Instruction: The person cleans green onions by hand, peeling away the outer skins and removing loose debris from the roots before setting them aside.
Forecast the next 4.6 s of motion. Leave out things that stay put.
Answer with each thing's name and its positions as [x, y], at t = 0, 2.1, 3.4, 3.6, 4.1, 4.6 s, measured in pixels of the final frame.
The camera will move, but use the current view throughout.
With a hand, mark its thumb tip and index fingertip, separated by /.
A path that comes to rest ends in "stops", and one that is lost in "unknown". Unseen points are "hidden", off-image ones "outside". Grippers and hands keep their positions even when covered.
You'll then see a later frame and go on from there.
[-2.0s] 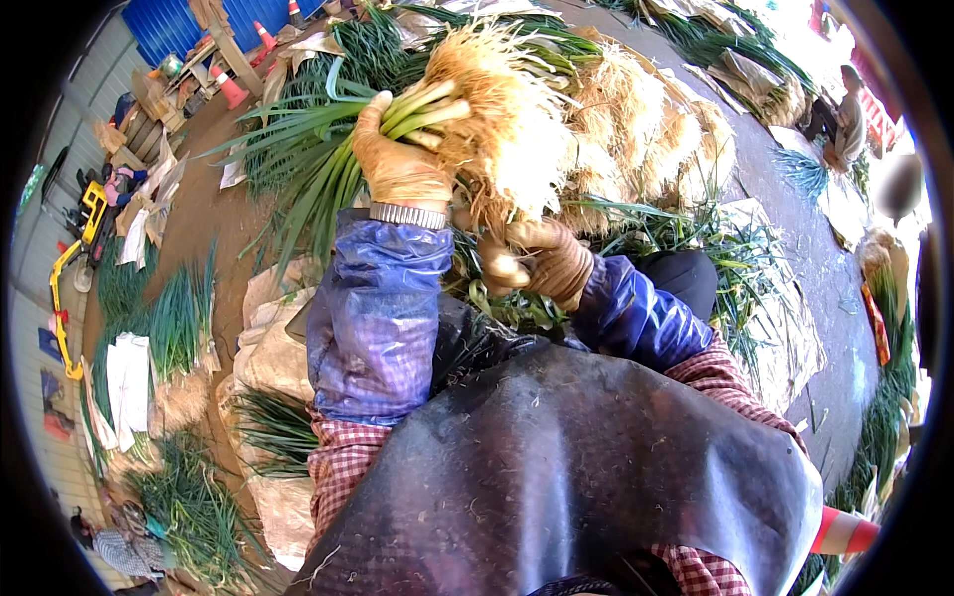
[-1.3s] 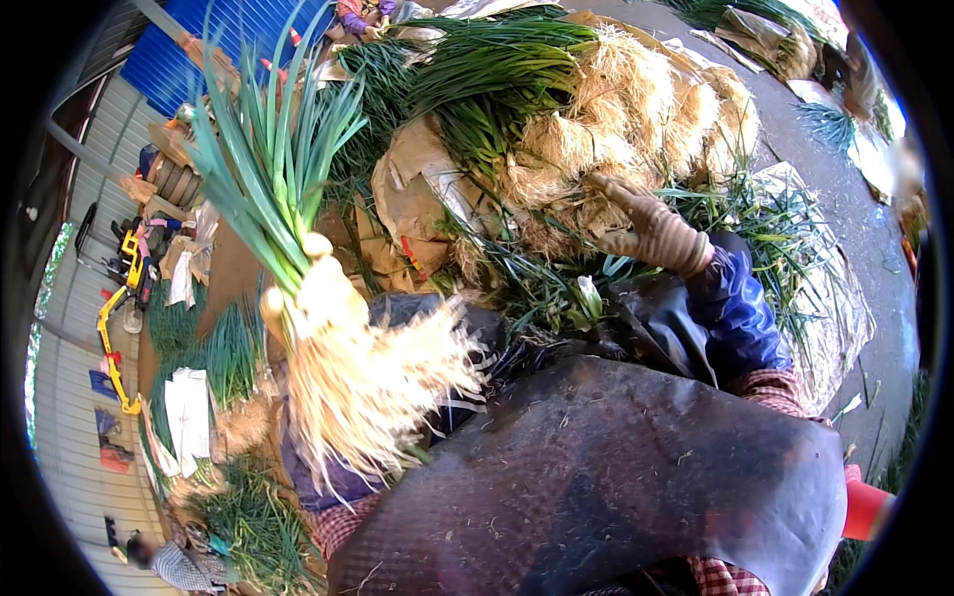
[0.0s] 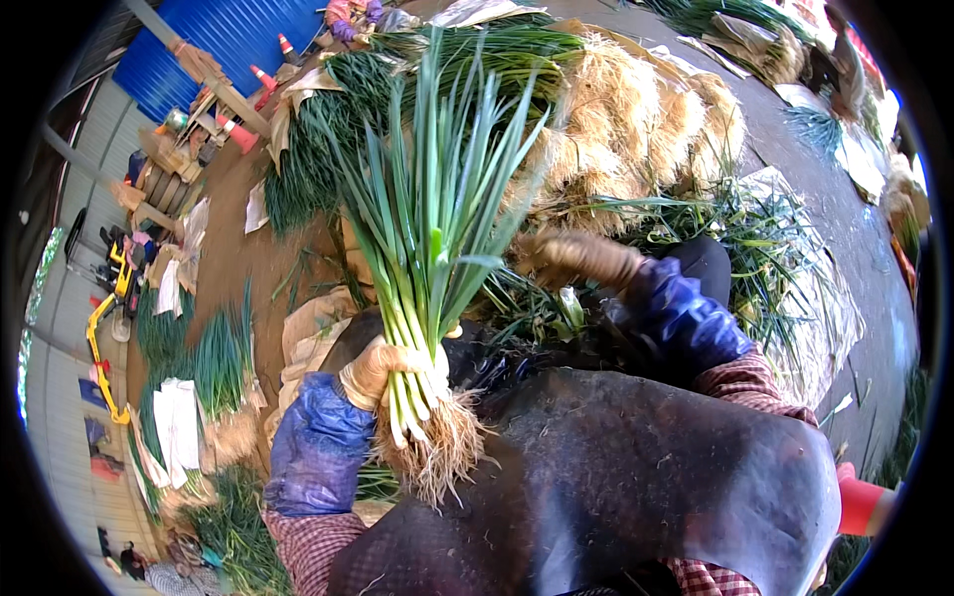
large bunch of green onions: [417, 283] [418, 374] [389, 388] [371, 389] [272, 471] [352, 509]
left hand: [422, 363]/[452, 333] [309, 464]/[283, 434] [306, 470]/[295, 446] [298, 467]/[288, 440] [302, 491]/[300, 485] [413, 503]/[414, 508]
right hand: [553, 248]/[526, 245] [622, 219]/[613, 202] [465, 265]/[448, 260] [447, 344]/[449, 339] [514, 206]/[520, 212] [545, 212]/[548, 218]

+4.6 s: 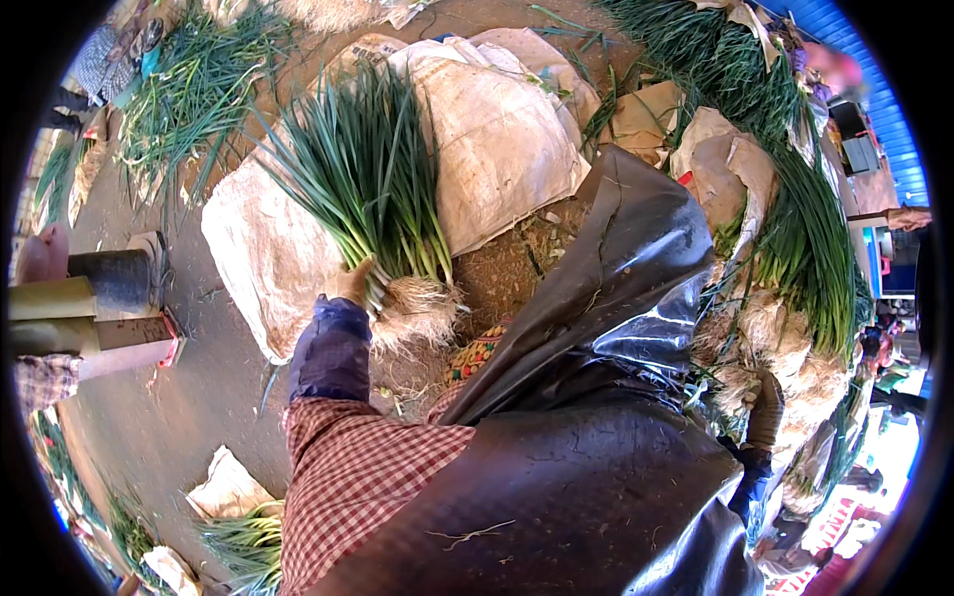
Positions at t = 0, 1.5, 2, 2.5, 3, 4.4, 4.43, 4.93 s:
large bunch of green onions: [340, 201] [350, 220] [417, 143] stops
single green onion: hidden hidden hidden hidden hidden [773, 329] [769, 337] [815, 425]
left hand: [374, 263]/[362, 263] [416, 320]/[418, 316] [373, 338]/[378, 334] [727, 260]/[738, 254] [730, 385]/[729, 384] [708, 380]/[702, 371] [713, 376]/[708, 370] [745, 366]/[742, 369]
right hand: [767, 376]/[758, 374] [708, 367]/[702, 365] [706, 385]/[705, 379] [648, 324]/[645, 312] [758, 385]/[757, 378] [755, 380]/[752, 383] [752, 389]/[750, 392] [814, 433]/[802, 415]

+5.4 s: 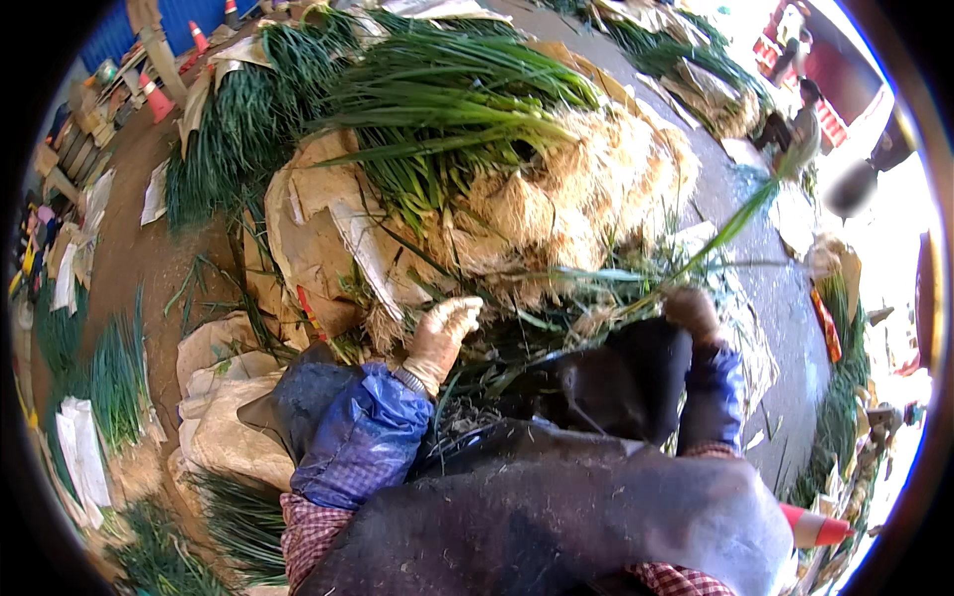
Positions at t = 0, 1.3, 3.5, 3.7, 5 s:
small bunch of green onions: hidden [426, 228] [404, 267] [403, 269] [430, 285]
left hand: [474, 314]/[481, 305] [435, 302]/[433, 289] [443, 322]/[459, 316] [447, 318]/[467, 314] [488, 358]/[503, 354]
right hand: [671, 278]/[670, 273] [452, 241]/[451, 242] [469, 320]/[462, 309] [466, 282]/[450, 272] [456, 305]/[430, 326]

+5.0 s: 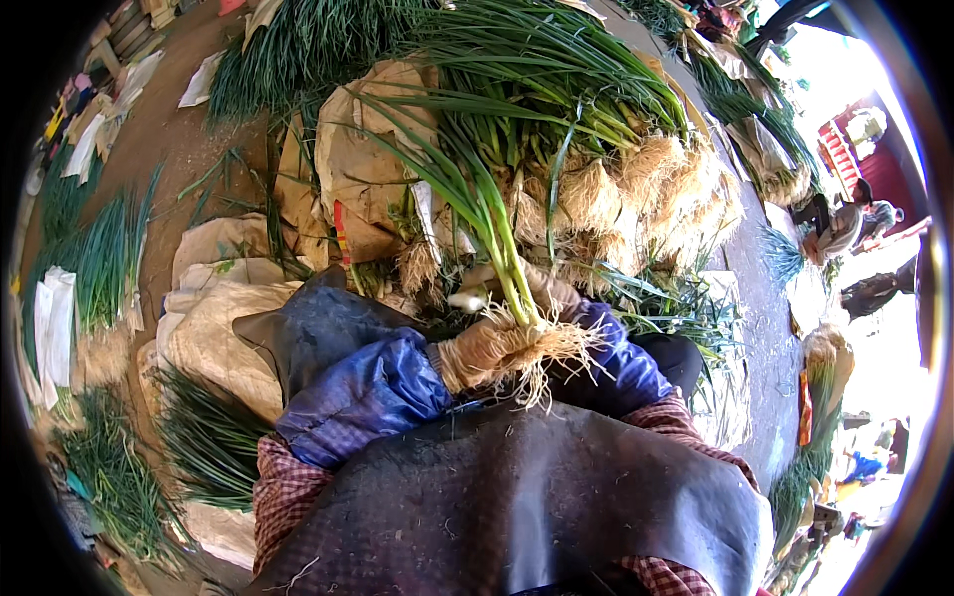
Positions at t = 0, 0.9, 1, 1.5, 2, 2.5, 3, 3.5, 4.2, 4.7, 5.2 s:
small bunch of green onions: [495, 238] [481, 207] [488, 211] [411, 186] [472, 204] [486, 195] [566, 142] [457, 187] [533, 198] [494, 202] [453, 199]
left hand: [531, 327]/[545, 328] [504, 299]/[521, 292] [505, 308]/[525, 294] [476, 263]/[498, 240] [553, 286]/[570, 278] [578, 281]/[573, 293] [545, 242]/[550, 247] [491, 263]/[510, 251] [532, 329]/[525, 298] [519, 305]/[523, 293] [487, 281]/[501, 274]
right hand: [518, 265]/[480, 279] [534, 286]/[528, 293] [542, 286]/[536, 300] [524, 339]/[518, 287] [504, 344]/[505, 295] [492, 311]/[497, 277] [258, 273]/[257, 229] [420, 323]/[407, 320] [522, 266]/[536, 262] [572, 296]/[574, 298] [658, 167]/[664, 151]

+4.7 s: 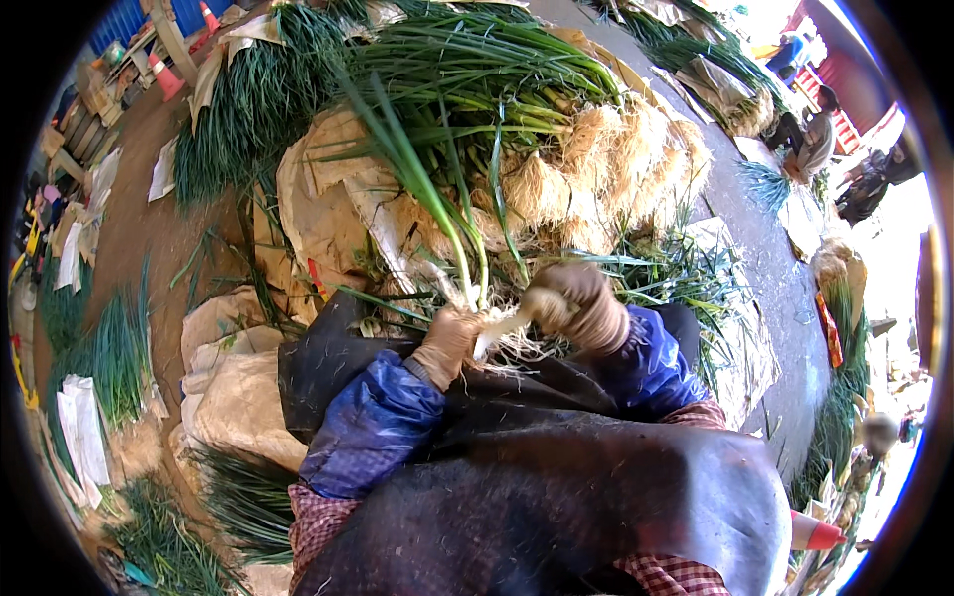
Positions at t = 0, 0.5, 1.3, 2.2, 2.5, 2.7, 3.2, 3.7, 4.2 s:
small bunch of green onions: [444, 223] [398, 235] [418, 224] [412, 221] [415, 225] [429, 229] [421, 232] [420, 244] [421, 240]
few green onions with roots: hidden [520, 126] [589, 83] [621, 182] [555, 181] [539, 211] [550, 226] [522, 195] [658, 215]
left hand: [492, 314]/[495, 302] [449, 301]/[460, 292] [471, 284]/[483, 265] [466, 278]/[481, 263] [472, 273]/[486, 254] [485, 289]/[489, 268] [467, 270]/[486, 270] [476, 275]/[495, 268] [480, 284]/[488, 273]
right hand: [524, 298]/[531, 298] [597, 141]/[600, 121] [625, 128]/[637, 110] [600, 243]/[582, 237] [541, 245]/[532, 235] [503, 270]/[497, 244] [537, 260]/[532, 249] [647, 224]/[612, 216] [654, 210]/[641, 190]

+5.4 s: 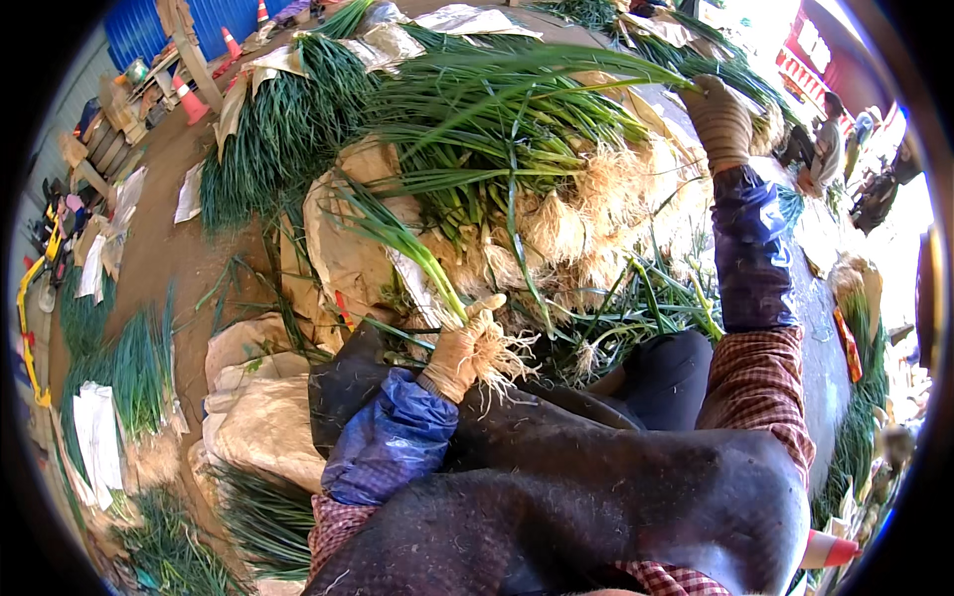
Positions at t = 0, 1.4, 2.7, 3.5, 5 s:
small bunch of green onions: [429, 268] [467, 276] [461, 276] [457, 271] [446, 269]
pair of green onions: [626, 67] [552, 247] [625, 289] [556, 253] hidden
left hand: [488, 314]/[500, 300] [510, 330]/[521, 318] [506, 314]/[517, 310] [510, 336]/[509, 323] [497, 324]/[501, 307]
right hand: [681, 96]/[686, 96] [548, 273]/[537, 286] [569, 335]/[570, 329] [563, 239]/[545, 237] [522, 235]/[523, 229]

